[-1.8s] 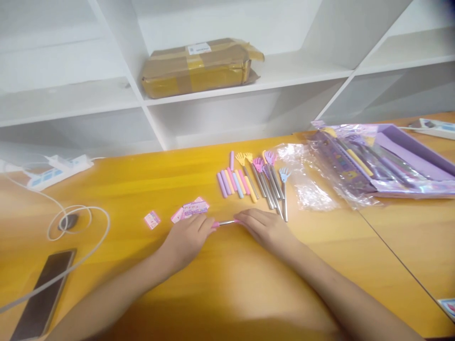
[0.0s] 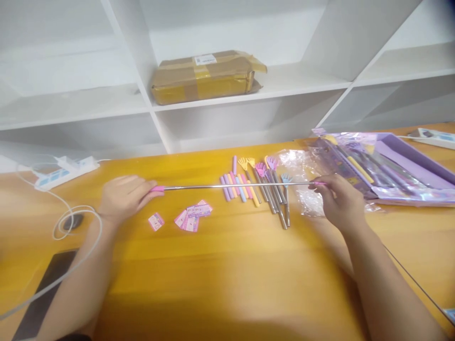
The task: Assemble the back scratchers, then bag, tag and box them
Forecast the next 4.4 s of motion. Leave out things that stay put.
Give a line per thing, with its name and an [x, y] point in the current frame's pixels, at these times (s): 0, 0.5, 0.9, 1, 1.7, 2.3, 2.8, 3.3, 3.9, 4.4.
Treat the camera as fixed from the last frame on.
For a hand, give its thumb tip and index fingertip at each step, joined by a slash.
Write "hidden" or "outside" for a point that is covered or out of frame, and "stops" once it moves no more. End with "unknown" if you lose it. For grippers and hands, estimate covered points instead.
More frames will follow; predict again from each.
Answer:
pink telescopic back scratcher: [238, 186] [244, 188] [238, 210] [232, 234] [229, 234] [244, 194] [248, 181] [255, 181] [253, 181] [228, 226]
left hand: [159, 191]/[156, 188] [168, 197]/[164, 196] [201, 221]/[200, 219] [216, 234]/[214, 233] [218, 237]/[215, 234] [194, 204]/[194, 207] [166, 187]/[162, 189] [161, 185]/[158, 186] [161, 188]/[162, 184] [214, 228]/[214, 227]
right hand: [316, 184]/[312, 186] [318, 183]/[318, 185] [287, 202]/[280, 205] unknown

